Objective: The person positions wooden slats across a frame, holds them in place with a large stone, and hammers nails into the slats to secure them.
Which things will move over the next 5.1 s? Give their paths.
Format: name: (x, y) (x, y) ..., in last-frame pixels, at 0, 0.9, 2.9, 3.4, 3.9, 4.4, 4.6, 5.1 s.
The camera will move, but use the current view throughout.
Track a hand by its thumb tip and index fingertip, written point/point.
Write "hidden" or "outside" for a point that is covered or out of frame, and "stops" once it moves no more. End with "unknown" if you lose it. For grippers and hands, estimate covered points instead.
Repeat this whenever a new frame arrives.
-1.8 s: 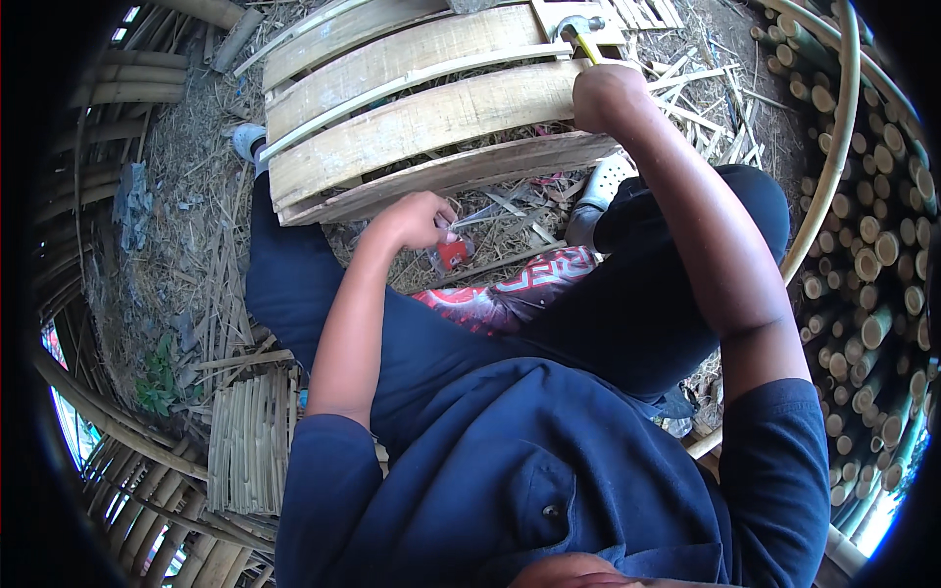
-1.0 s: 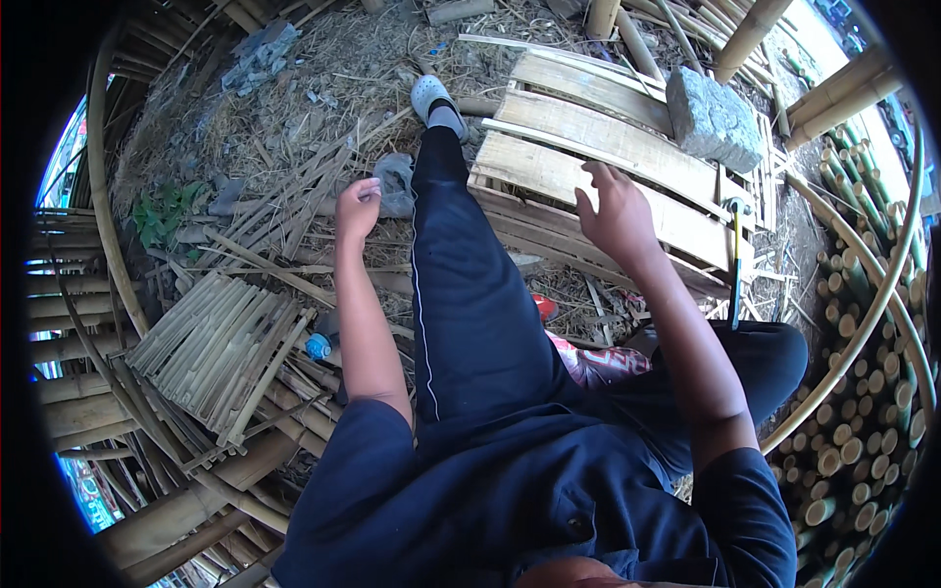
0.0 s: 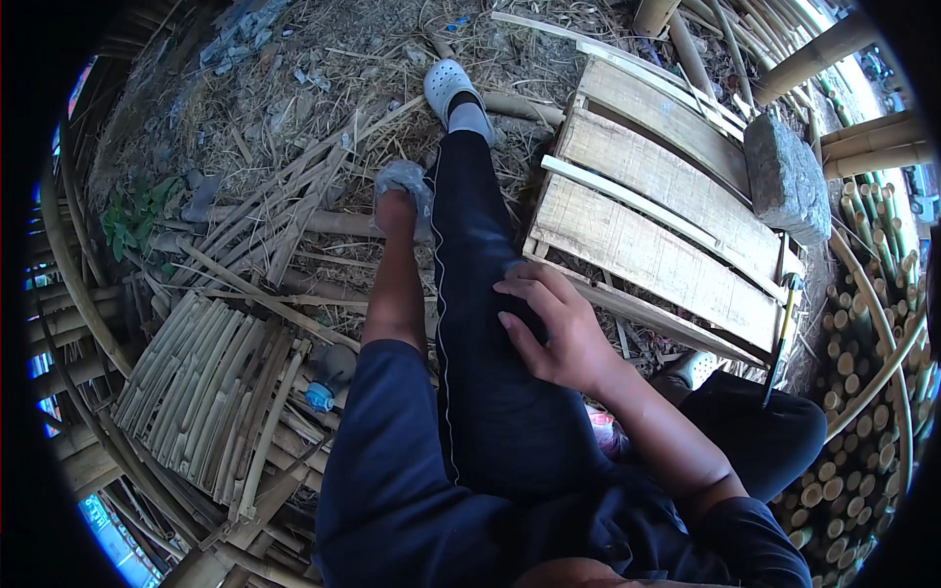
yellow-handled claw hammer: (785, 323) (785, 323) (767, 294) (804, 299) (803, 299) (795, 301) (790, 304) (788, 260)
left hand: (405, 196)/(403, 198) (365, 179)/(354, 175) (763, 270)/(766, 263) (764, 278)/(762, 271) (761, 275)/(761, 266) (760, 277)/(758, 270) (758, 275)/(755, 268) (763, 277)/(762, 272)
right hand: (510, 318)/(505, 289) (550, 339)/(558, 309) (753, 349)/(757, 345) (795, 344)/(784, 350) (794, 341)/(784, 350) (794, 340)/(774, 365) (791, 349)/(769, 371) (768, 305)/(770, 308)

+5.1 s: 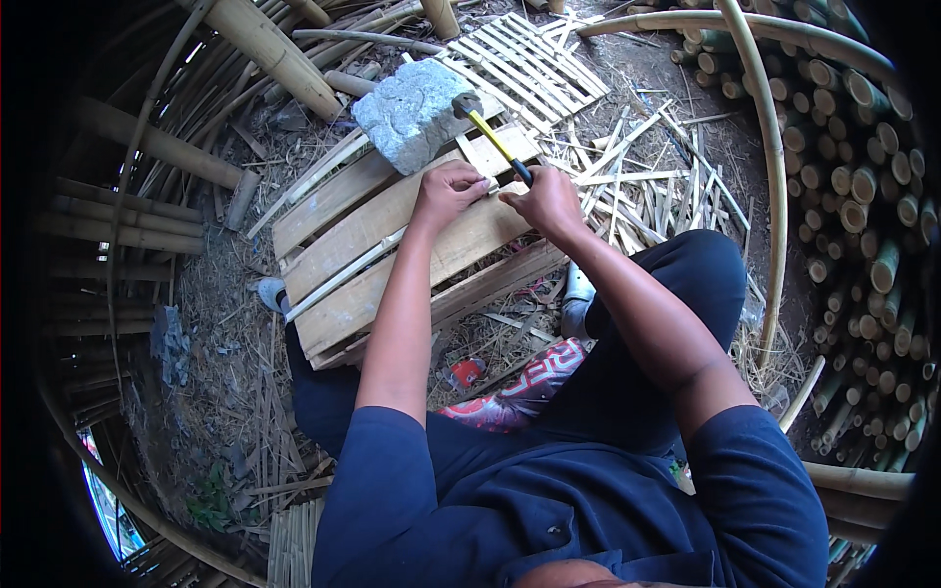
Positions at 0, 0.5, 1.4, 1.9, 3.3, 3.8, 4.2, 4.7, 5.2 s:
yellow-handled claw hammer: (496, 141) (487, 147) (461, 184) (459, 157) (522, 131) (507, 159) (509, 165) (509, 166) (504, 157)
left hand: (486, 184)/(484, 180) (487, 184)/(486, 177) (486, 189)/(485, 180) (486, 170)/(478, 161) stops
right hand: (506, 197)/(524, 190) (503, 197)/(519, 186) (501, 195)/(520, 186) (501, 180)/(519, 175) (543, 155)/(566, 182) (539, 188)/(561, 210) stops

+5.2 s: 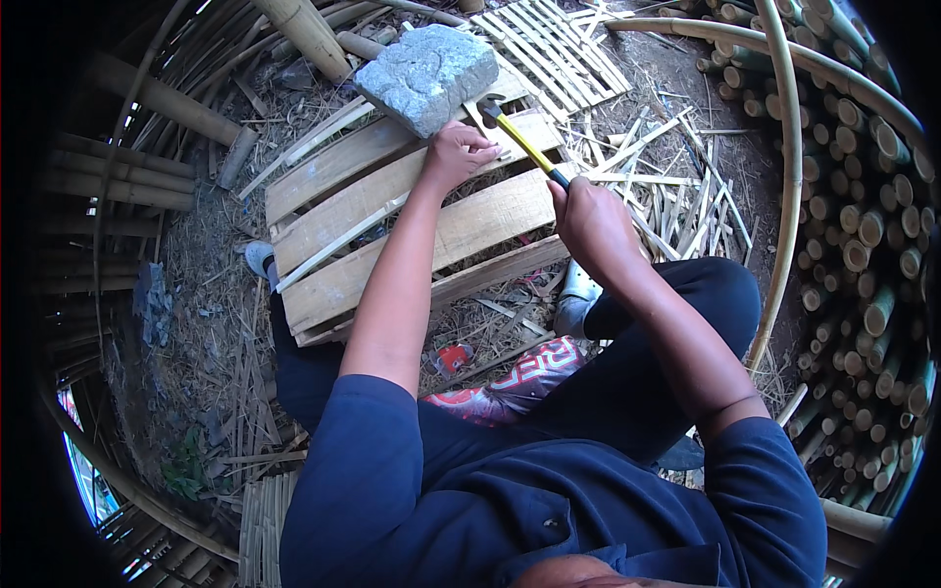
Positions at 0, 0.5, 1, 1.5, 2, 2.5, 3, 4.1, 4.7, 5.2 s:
left hand: (497, 151)/(489, 148) (496, 152)/(488, 148) (496, 153)/(488, 147) (496, 149)/(487, 144) (496, 151)/(486, 148) (497, 148)/(488, 145) (497, 148)/(489, 145) (501, 150)/(493, 122) (500, 158)/(496, 128) (496, 162)/(487, 127)

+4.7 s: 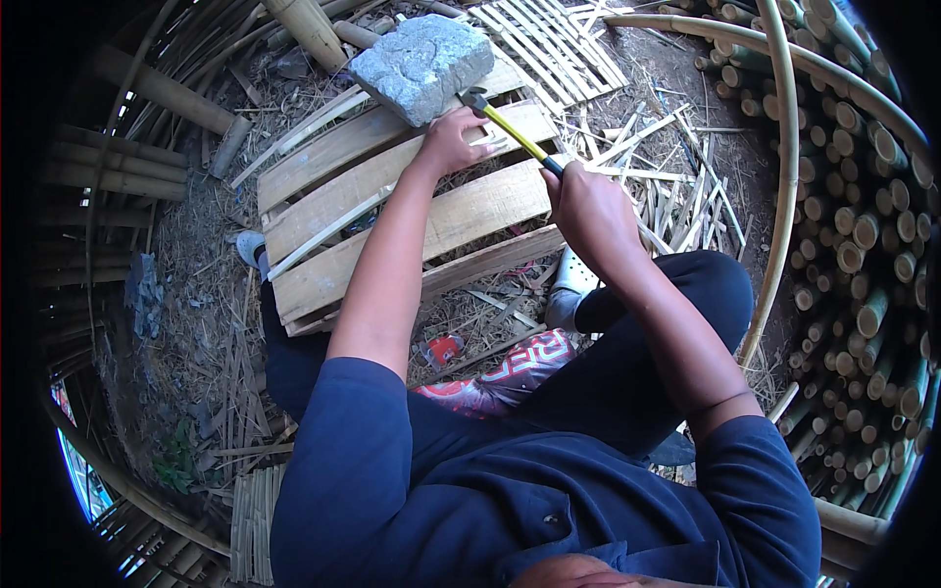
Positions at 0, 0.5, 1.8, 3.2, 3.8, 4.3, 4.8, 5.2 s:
yellow-handled claw hammer: (516, 135) (511, 136) (519, 113) (518, 116) (512, 95) (517, 139) (497, 105) (503, 127)
left hand: (494, 149)/(491, 119) (491, 153)/(483, 118) (494, 153)/(464, 98) stops
right hand: (547, 179)/(571, 199) (543, 177)/(570, 198) (547, 162)/(576, 184) (544, 159)/(576, 186) (544, 148)/(570, 173) (540, 173)/(568, 191) (533, 155)/(563, 177) (541, 170)/(569, 187)

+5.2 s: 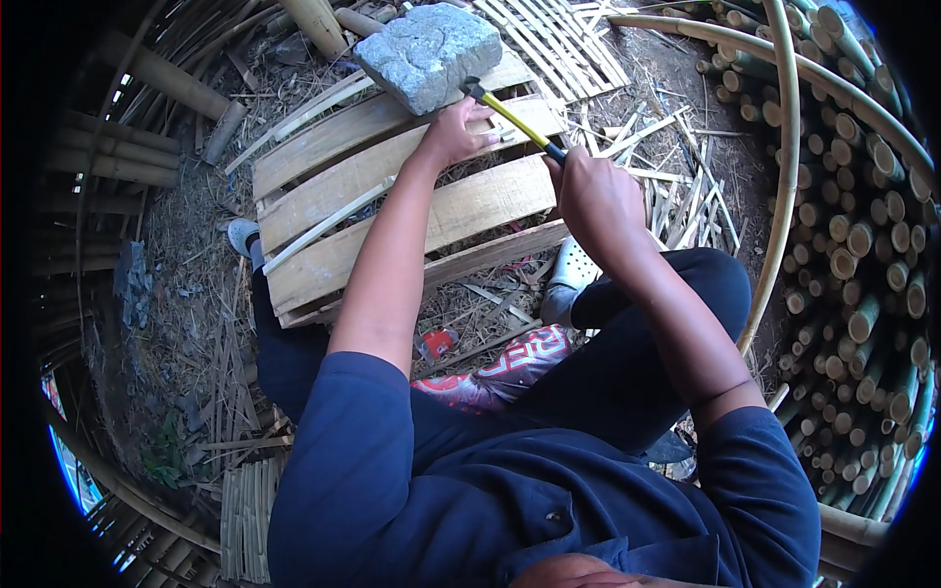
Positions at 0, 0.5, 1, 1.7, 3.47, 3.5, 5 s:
yellow-handled claw hammer: (515, 121) (526, 116) (513, 124) (537, 102) (506, 191) stops
left hand: (495, 142)/(469, 90) (497, 140)/(468, 88) (499, 140)/(493, 110) (500, 148)/(499, 109) (482, 123)/(492, 120) (484, 123)/(494, 119) (488, 154)/(482, 144)
right hand: (551, 165)/(577, 183) (554, 157)/(581, 176) (547, 161)/(574, 179) (564, 143)/(588, 169) (528, 169)/(545, 157) (521, 155)/(541, 145) (501, 148)/(516, 143)

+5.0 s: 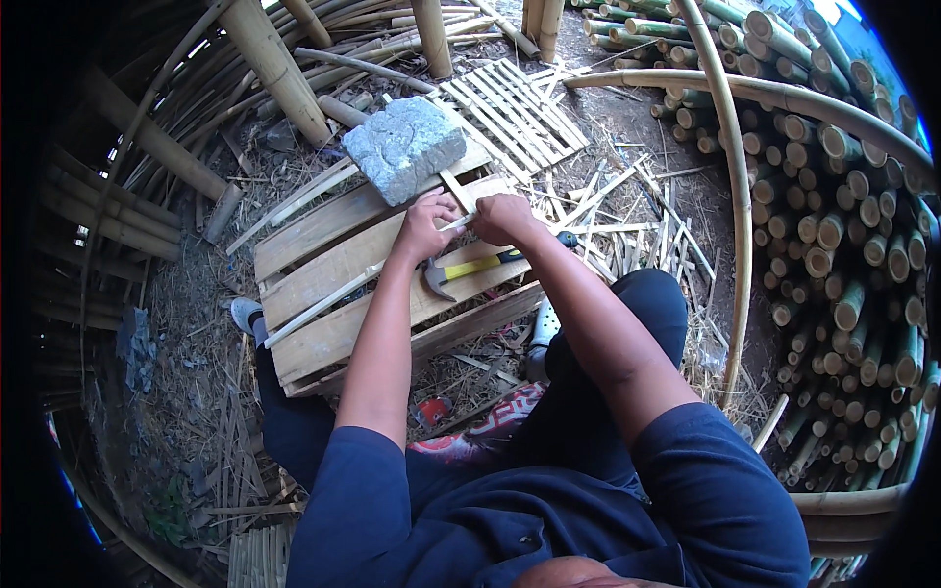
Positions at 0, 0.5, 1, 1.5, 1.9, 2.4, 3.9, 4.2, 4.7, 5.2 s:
long bamboo slat: (368, 275) (369, 274) (370, 272) (366, 277) (358, 281) (365, 283) (388, 250) stops
left hand: (460, 231)/(454, 223) (462, 234)/(458, 224) (463, 230)/(461, 225) (456, 236)/(450, 232) (455, 225)/(458, 216) (457, 227)/(457, 212) (429, 181)/(423, 119) (425, 180)/(418, 125) (422, 185)/(412, 133) (422, 189)/(420, 137)
right hand: (470, 225)/(485, 218) (484, 238)/(493, 234) (481, 241)/(499, 232) (478, 241)/(497, 231) (479, 239)/(495, 231) (476, 228)/(488, 226) (478, 231)/(483, 228) (477, 230)/(481, 229) (472, 225)/(477, 223) (469, 225)/(475, 227)

